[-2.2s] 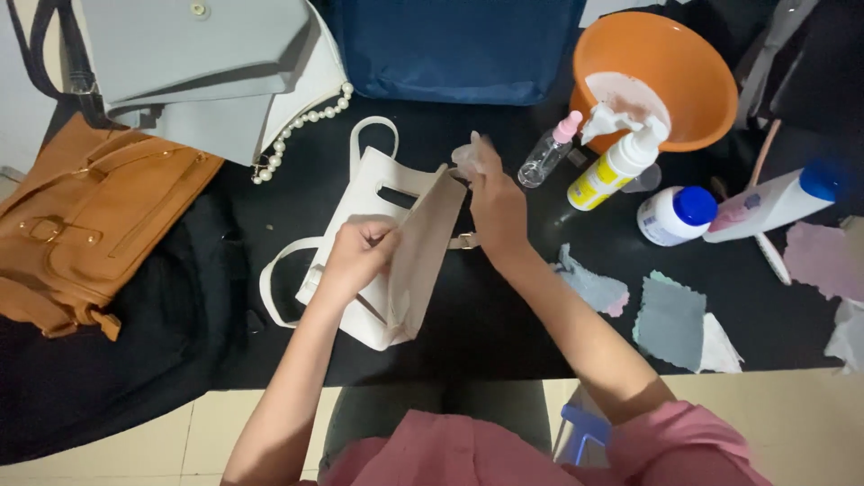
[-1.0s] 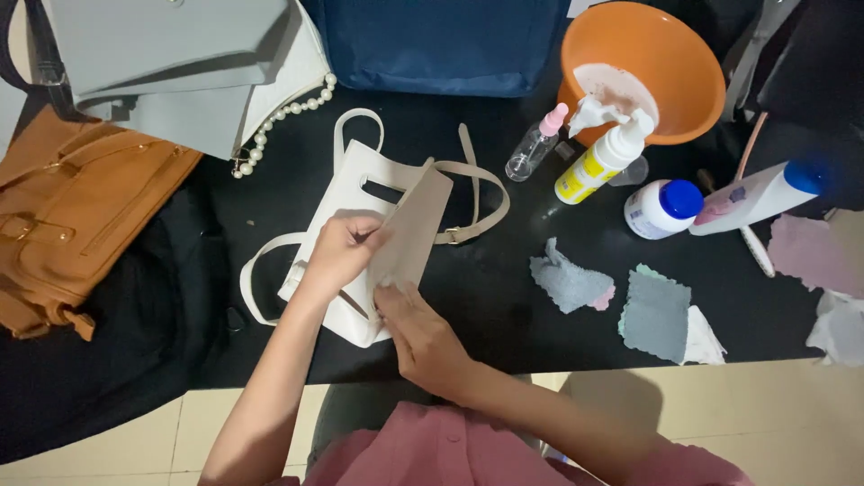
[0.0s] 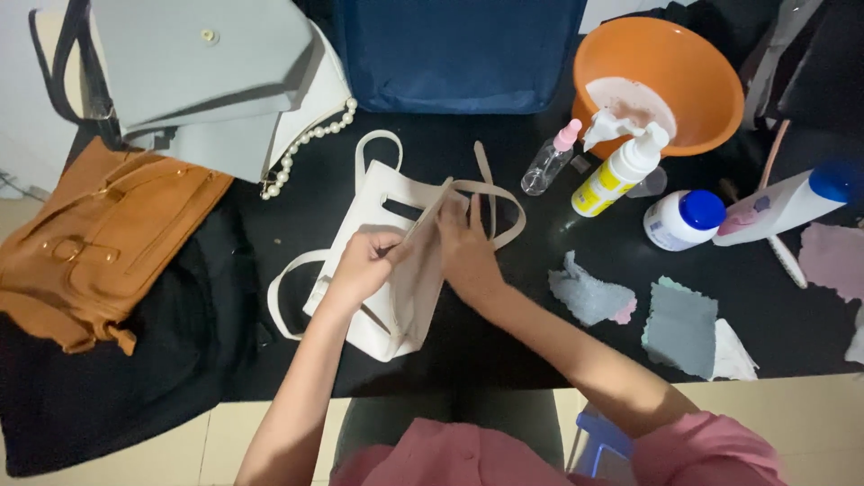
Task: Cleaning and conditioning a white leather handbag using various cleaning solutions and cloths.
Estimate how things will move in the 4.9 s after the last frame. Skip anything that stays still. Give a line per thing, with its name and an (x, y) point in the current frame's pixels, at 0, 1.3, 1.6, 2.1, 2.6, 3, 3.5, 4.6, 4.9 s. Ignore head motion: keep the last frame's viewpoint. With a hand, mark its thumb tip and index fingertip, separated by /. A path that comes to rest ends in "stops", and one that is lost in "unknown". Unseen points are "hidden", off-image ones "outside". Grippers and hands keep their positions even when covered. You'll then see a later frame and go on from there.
white wet wipe: (452, 198) (462, 274) (446, 175) (400, 268) (408, 320) (455, 176) (423, 278) (414, 278) (448, 190)
right hand: (449, 224)/(439, 206) (478, 267)/(466, 263) (448, 197)/(442, 167) (405, 304)/(388, 275) (418, 326)/(403, 327) (461, 195)/(450, 171) (429, 299)/(416, 270) (416, 317)/(406, 288) (413, 236)/(440, 201)

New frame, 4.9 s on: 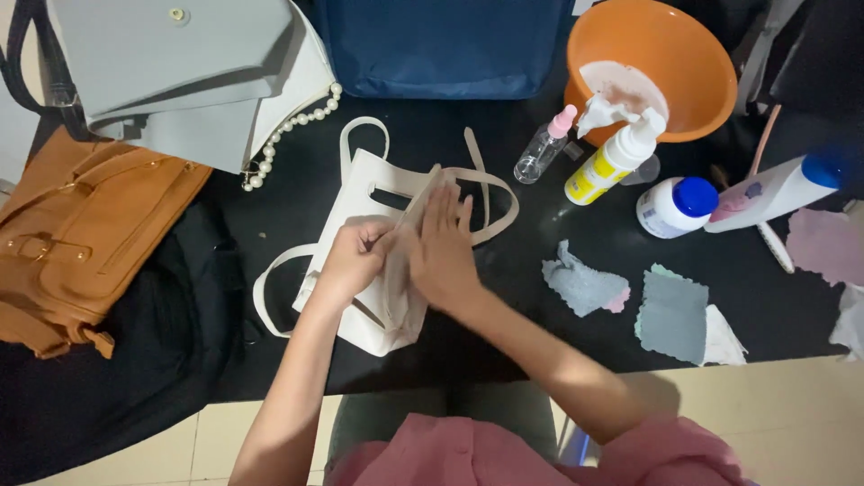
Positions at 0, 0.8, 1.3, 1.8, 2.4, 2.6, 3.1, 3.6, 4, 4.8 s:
white wet wipe: (440, 182) (445, 168) (423, 245) (434, 203) (435, 207) (430, 205) (422, 242) (623, 275) (669, 268) (646, 258)
grey and pink two-sided cloth: (585, 283) (585, 283) (585, 283) (585, 283) (585, 283) (585, 283) (585, 283) (585, 283) (585, 283) (562, 256)
right hand: (405, 231)/(431, 193) (406, 203)/(443, 172) (368, 303)/(403, 243) (390, 247)/(424, 199) (393, 256)/(420, 210) (387, 255)/(417, 208) (384, 305)/(398, 251) (639, 277)/(632, 240) (708, 252)/(702, 237) (578, 267)/(568, 253)

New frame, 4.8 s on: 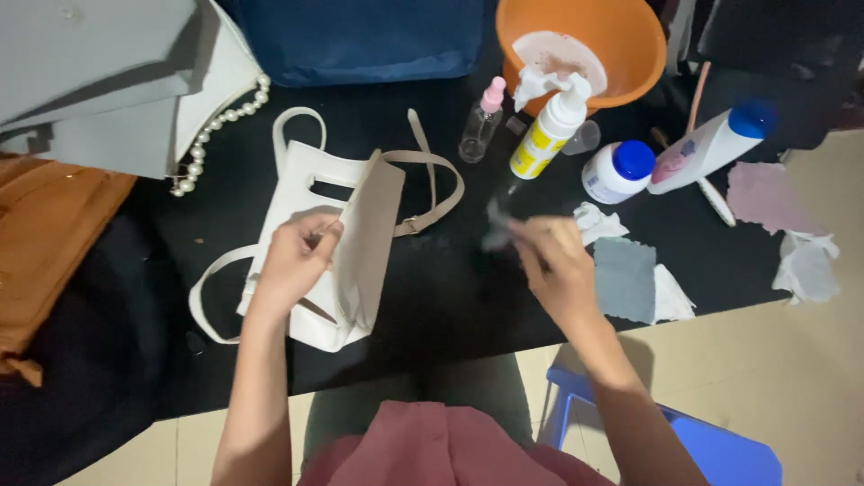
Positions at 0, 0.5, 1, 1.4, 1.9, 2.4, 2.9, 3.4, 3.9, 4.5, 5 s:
grey and pink two-sided cloth: (502, 229) (388, 154) (365, 219) (355, 276) (397, 227) (359, 198) (339, 286) (408, 151) (364, 244) (438, 312) (494, 274)
left hand: (340, 222)/(347, 223) (343, 212)/(351, 199) (338, 216)/(347, 205) (342, 221)/(352, 212) (337, 226)/(349, 215) (341, 224)/(355, 219) (356, 217)/(361, 218) (342, 222)/(348, 216) (344, 222)/(350, 216) (341, 223)/(347, 216) (342, 221)/(353, 211)
right hand: (520, 240)/(507, 226) (391, 178)/(384, 168) (375, 233)/(365, 232) (373, 283)/(366, 288) (416, 224)/(410, 217) (361, 220)/(349, 191) (352, 301)/(331, 281) (436, 162)/(425, 148) (370, 266)/(361, 257) (464, 288)/(450, 269) (566, 142)/(645, 88)

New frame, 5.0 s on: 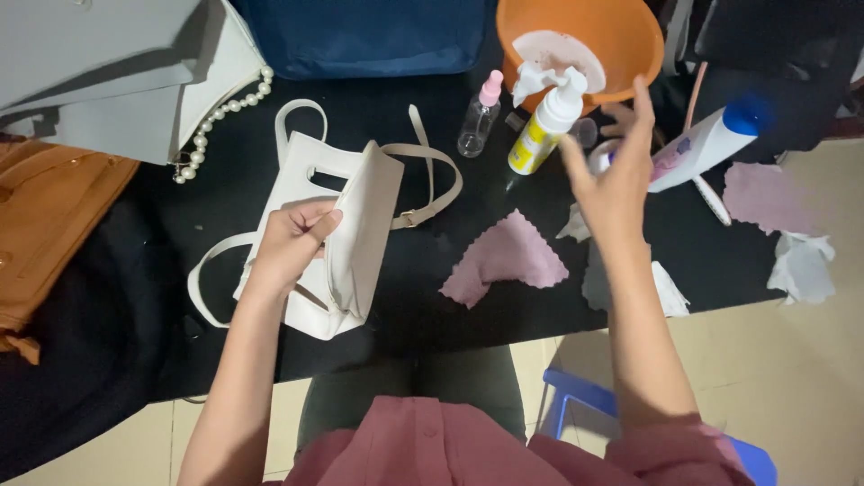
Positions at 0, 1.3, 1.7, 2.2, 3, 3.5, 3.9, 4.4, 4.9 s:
white wet wipe: (574, 224) (574, 224) (574, 224) (574, 224) (574, 224) (574, 224) (584, 218) (492, 240) (435, 251)
yellow and white foam pump bottle: (545, 126) (514, 194) (412, 242) (413, 241) (450, 205) (533, 139) stops
left hand: (341, 208)/(352, 200) (338, 209)/(346, 200) (341, 209)/(346, 204) (340, 209)/(347, 199) (339, 207)/(341, 195) (340, 210)/(357, 203) (348, 208)/(351, 202) (474, 264)/(471, 201) (414, 216)/(420, 231)
right hand: (562, 135)/(639, 81) (553, 137)/(510, 136) (381, 253)/(371, 209) (378, 249)/(376, 208) (435, 185)/(449, 124) (515, 139)/(579, 75) (595, 236)/(593, 231) (524, 203)/(518, 204) (472, 225)/(469, 238)

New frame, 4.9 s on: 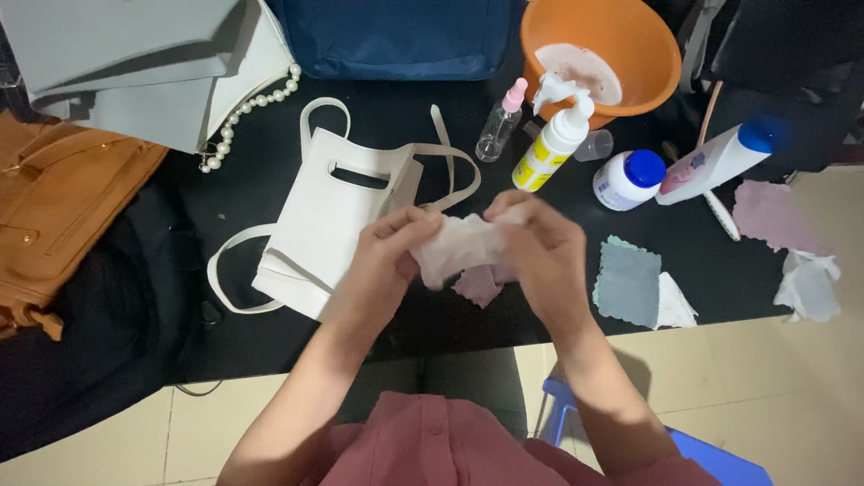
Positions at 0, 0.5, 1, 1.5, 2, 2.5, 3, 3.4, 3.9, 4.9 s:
white wet wipe: (462, 247) (543, 268) (448, 260) (498, 257) (504, 270) (453, 249) (462, 267) (515, 213) (524, 236) (419, 223)
left hand: (441, 213)/(446, 228) (469, 242)/(491, 220) (454, 236)/(458, 239) (427, 254)/(448, 251) (483, 294)/(495, 253) (443, 207)/(460, 229) (436, 239)/(474, 237) (405, 241)/(413, 233) (464, 211)/(463, 153) (390, 200)/(413, 205)
right hand: (499, 224)/(496, 236) (562, 212)/(546, 209) (467, 251)/(471, 244) (554, 179)/(549, 187) (496, 213)/(487, 218) (479, 284)/(474, 275) (470, 283)/(457, 245) (576, 180)/(570, 174) (560, 165)/(561, 163) (608, 181)/(608, 179)

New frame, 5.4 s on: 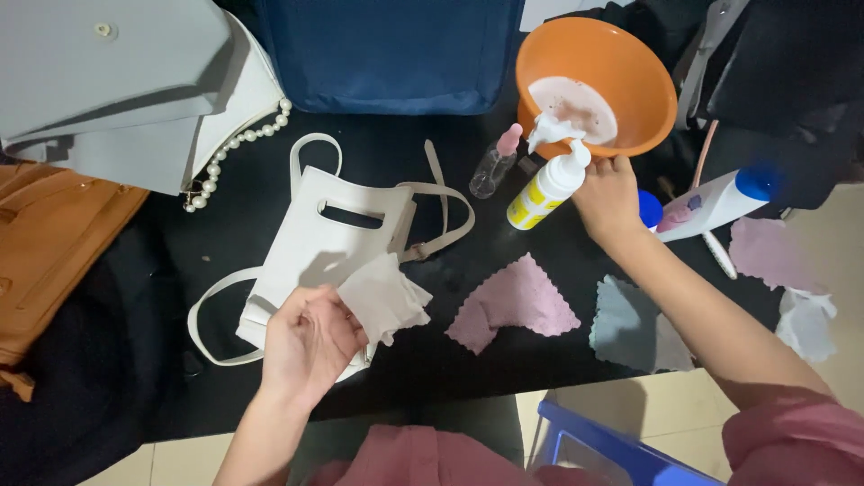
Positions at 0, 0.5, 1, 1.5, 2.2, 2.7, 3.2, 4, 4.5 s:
white wet wipe: (385, 297) (353, 303) (359, 301) (527, 194) (519, 197) (418, 273) (427, 217) hidden hidden
yellow and white foam pump bottle: (548, 189) (548, 189) (548, 189) (551, 181) (556, 188) (589, 202) (610, 182) stops
large clear bottle cap: (627, 173) (659, 147) (596, 146) (594, 150) (591, 156) (614, 160) (642, 156) stops
small clear spray cap: (528, 166) (528, 166) (528, 166) (528, 166) (528, 166) (528, 166) (529, 160) (525, 138) (520, 143)
left hand: (327, 288)/(364, 266) (300, 289)/(318, 303) (309, 268)/(348, 268) (561, 208)/(528, 179) (557, 216)/(514, 196) (447, 242)/(435, 243) (457, 190)/(443, 192) (522, 179)/(508, 146) (510, 173)/(509, 143)
right hand: (595, 178)/(585, 167) (681, 153)/(694, 124) (581, 178)/(589, 151) (511, 100)/(521, 137) (604, 87)/(581, 105) (579, 201)/(603, 144) (521, 187)/(525, 174) (530, 123)/(529, 102) (497, 154)/(530, 114)

